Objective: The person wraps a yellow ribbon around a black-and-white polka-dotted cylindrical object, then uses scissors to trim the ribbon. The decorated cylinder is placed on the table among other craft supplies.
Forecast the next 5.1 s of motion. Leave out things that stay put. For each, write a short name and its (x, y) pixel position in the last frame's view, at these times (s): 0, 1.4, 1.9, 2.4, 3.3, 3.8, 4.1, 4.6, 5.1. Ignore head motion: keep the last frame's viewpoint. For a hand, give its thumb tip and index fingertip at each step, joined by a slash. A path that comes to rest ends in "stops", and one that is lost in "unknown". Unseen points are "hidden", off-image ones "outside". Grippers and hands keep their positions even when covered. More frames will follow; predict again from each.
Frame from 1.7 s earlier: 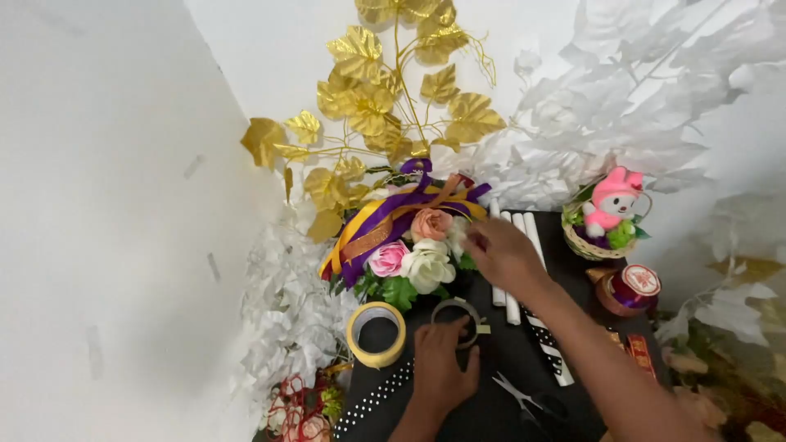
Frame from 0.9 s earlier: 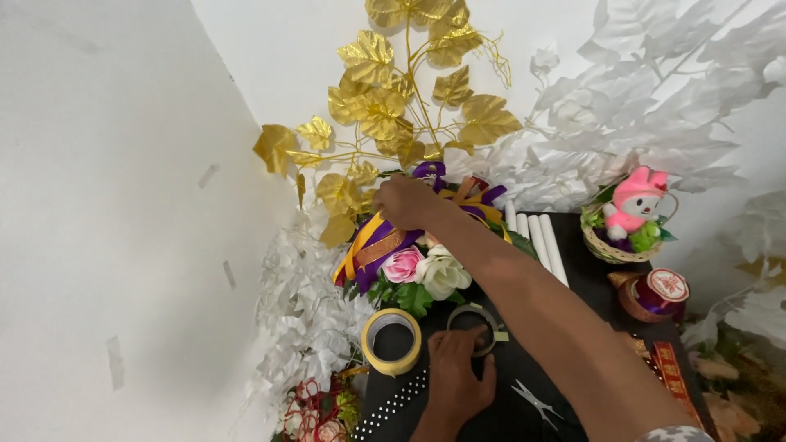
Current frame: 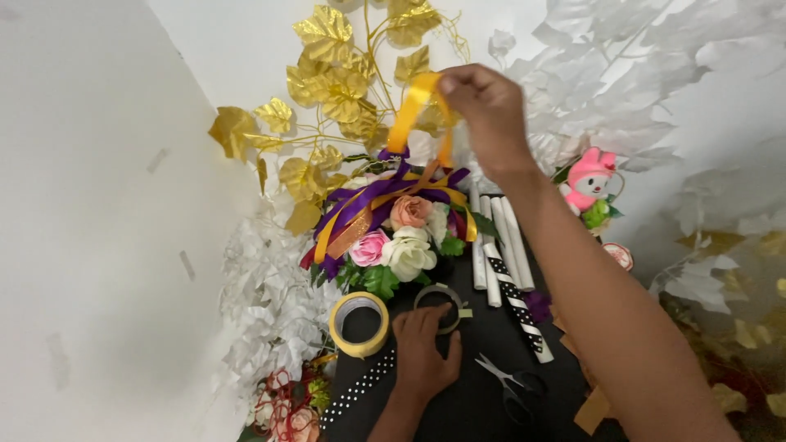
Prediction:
yellow satin ribbon: (420, 88) (478, 441) outside outside outside (528, 433) (532, 414) (549, 362) (590, 353)
small piece of tape: hidden hidden hidden hidden (469, 289) (529, 276) (536, 282) (612, 245) (701, 233)
left hand: (456, 331)/(451, 307) (426, 331)/(443, 332) (430, 323)/(446, 326) (430, 320)/(447, 322) (468, 324)/(488, 328) (529, 354)/(536, 364) (532, 357)/(536, 362) (523, 426)/(525, 428) (513, 404)/(512, 419)
right hand: (441, 87)/(435, 85) (458, 291)/(453, 293) (442, 284)/(437, 288) (443, 277)/(440, 282) (467, 320)/(469, 289) (547, 324)/(527, 275) (532, 322)/(534, 280) (601, 276)/(617, 248) (711, 283)/(699, 235)

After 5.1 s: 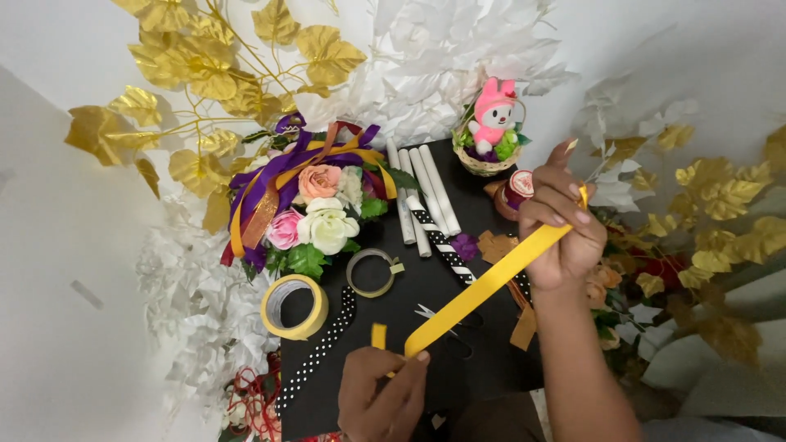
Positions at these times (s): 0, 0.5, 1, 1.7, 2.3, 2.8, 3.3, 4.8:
yellow satin ribbon: (486, 285) (505, 280) (477, 322) (450, 362) (450, 363) (451, 373) (456, 364) (502, 368)
white tube wrapped in black polka-dot ribbon: (442, 246) (442, 246) (442, 246) (442, 246) (442, 246) (442, 246) (442, 246) (458, 254)
small piece of tape: (571, 145) (585, 147) (491, 203) (458, 270) (445, 276) (446, 279) (455, 294) hidden
left hand: (425, 351)/(425, 365) (424, 351)/(425, 341) (476, 345)/(448, 280) (446, 288)/(451, 273) (448, 290)/(452, 273) (451, 294)/(454, 275) (456, 300)/(467, 301) (454, 277)/(447, 287)
right hand: (584, 192)/(570, 147) (586, 193)/(584, 152) (475, 235)/(495, 203) (462, 272)/(458, 269) (451, 272)/(449, 267) (448, 278)/(441, 261) (453, 332)/(447, 323) (476, 324)/(470, 323)

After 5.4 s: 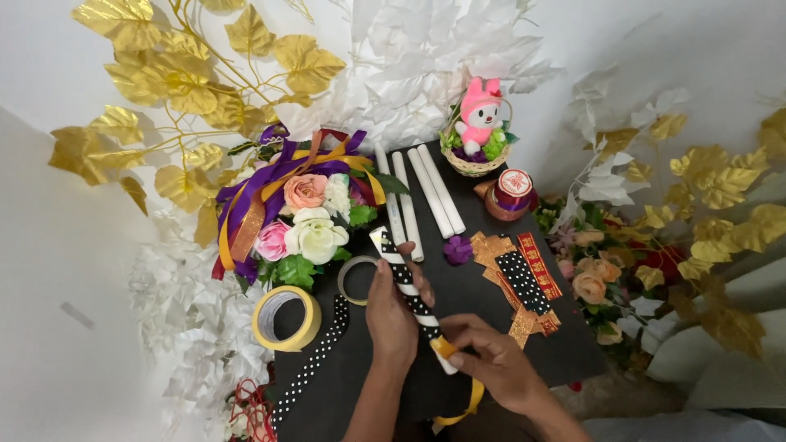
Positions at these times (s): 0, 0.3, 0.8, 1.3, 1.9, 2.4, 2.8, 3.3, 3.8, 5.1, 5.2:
yellow satin ribbon: (476, 390) (495, 362) (497, 352) (496, 354) (494, 353) (491, 357) (486, 360) (485, 358) (484, 359) (496, 345) (494, 345)
white tube wrapped in black polka-dot ribbon: (413, 298) (434, 322) (450, 325) (465, 306) (469, 324) (478, 312) (484, 314) (481, 324) (469, 345) (461, 334) (462, 334)
left hand: (381, 260)/(414, 246) (412, 276)/(441, 262) (433, 291)/(459, 309) (463, 307)/(452, 266) (485, 317)/(466, 279) (475, 308)/(464, 268) (473, 299)/(476, 272) (467, 289)/(477, 277) (466, 290)/(479, 264) (446, 317)/(462, 323) (444, 317)/(465, 320)
right hand: (452, 353)/(448, 355) (464, 328)/(462, 321) (454, 295)/(466, 298) (469, 300)/(461, 287) (484, 300)/(475, 287) (480, 305)/(468, 284) (476, 305)/(465, 287) (473, 308)/(461, 287) (470, 310)/(459, 289) (462, 294)/(465, 296) (461, 295)/(463, 294)

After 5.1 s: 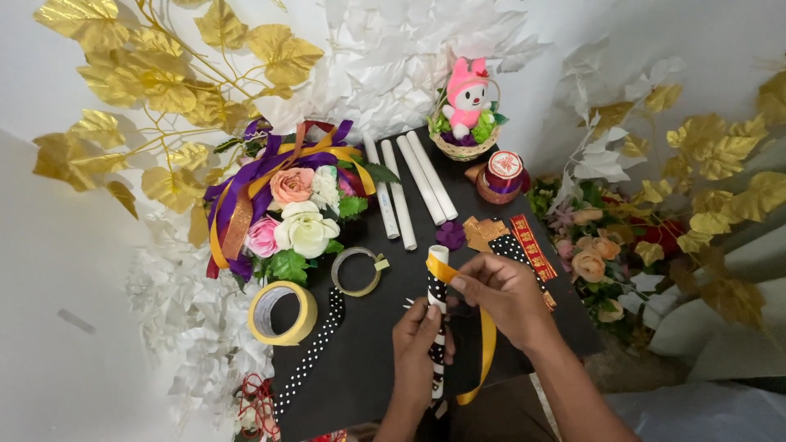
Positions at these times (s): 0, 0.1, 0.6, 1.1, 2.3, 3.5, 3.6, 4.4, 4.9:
white tube wrapped in black polka-dot ribbon: (437, 325) (438, 325) (446, 332) (447, 317) (449, 327) (450, 319) stops
left hand: (438, 305)/(455, 310) (436, 306)/(458, 308) (433, 309)/(472, 319) (445, 317)/(463, 310) (436, 324)/(474, 333) (446, 325)/(471, 325) (446, 326)/(473, 326) (442, 320)/(465, 323) (439, 322)/(473, 326)

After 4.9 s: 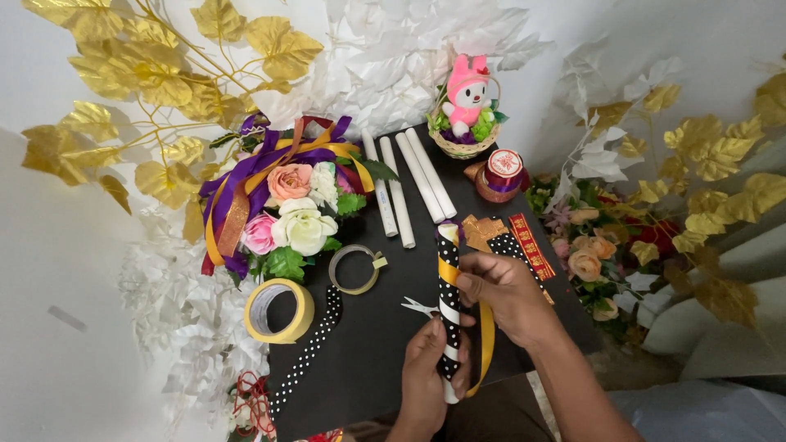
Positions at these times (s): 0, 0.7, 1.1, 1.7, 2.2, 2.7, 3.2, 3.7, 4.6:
yellow satin ribbon: (486, 317) (483, 317) (481, 317) (480, 317) (477, 315) (481, 318) (485, 316) (447, 274) (447, 275)
white tube wrapped in black polka-dot ribbon: (450, 313) (447, 305) (444, 306) (446, 303) (441, 301) (444, 302) (445, 297) stops
left hand: (439, 320)/(473, 325) (440, 320)/(462, 319) (435, 318)/(469, 325) (431, 319)/(470, 354) (430, 320)/(466, 329) (431, 320)/(474, 331) (434, 321)/(467, 324) (434, 321)/(461, 317) (436, 325)/(462, 319)
right hand: (456, 281)/(453, 272) (452, 276)/(448, 282) (454, 281)/(448, 272) (449, 278)/(443, 277) (447, 282)/(439, 276) (445, 280)/(441, 287) (451, 278)/(442, 277) (452, 282)/(458, 288) (455, 282)/(461, 289)

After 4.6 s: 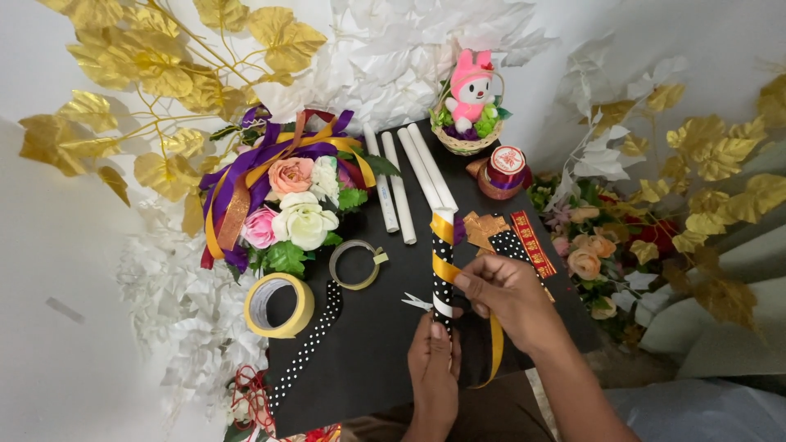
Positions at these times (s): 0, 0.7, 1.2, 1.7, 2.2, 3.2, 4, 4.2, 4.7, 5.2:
yellow satin ribbon: (448, 271) (447, 271) (451, 270) (443, 270) (445, 277) (435, 274) stops
white tube wrapped in black polka-dot ribbon: (442, 292) (445, 293) (451, 297) (441, 289) (444, 293) (434, 283) (430, 268) (425, 266) (428, 265) (433, 281)
left hand: (437, 322)/(463, 316) (436, 321)/(470, 322) (437, 320)/(482, 325) (431, 318)/(462, 323) (429, 319)/(471, 329) (425, 320)/(455, 323) (430, 317)/(430, 302) (425, 316)/(422, 298) (425, 317)/(445, 312) (427, 317)/(458, 319)
right hand: (457, 279)/(463, 286) (455, 278)/(463, 284) (456, 279)/(447, 280) (452, 282)/(455, 279) (452, 285)/(455, 275) (446, 282)/(437, 268) (443, 290)/(448, 299) (448, 286)/(452, 296) (446, 278)/(453, 290) (443, 278)/(451, 288)

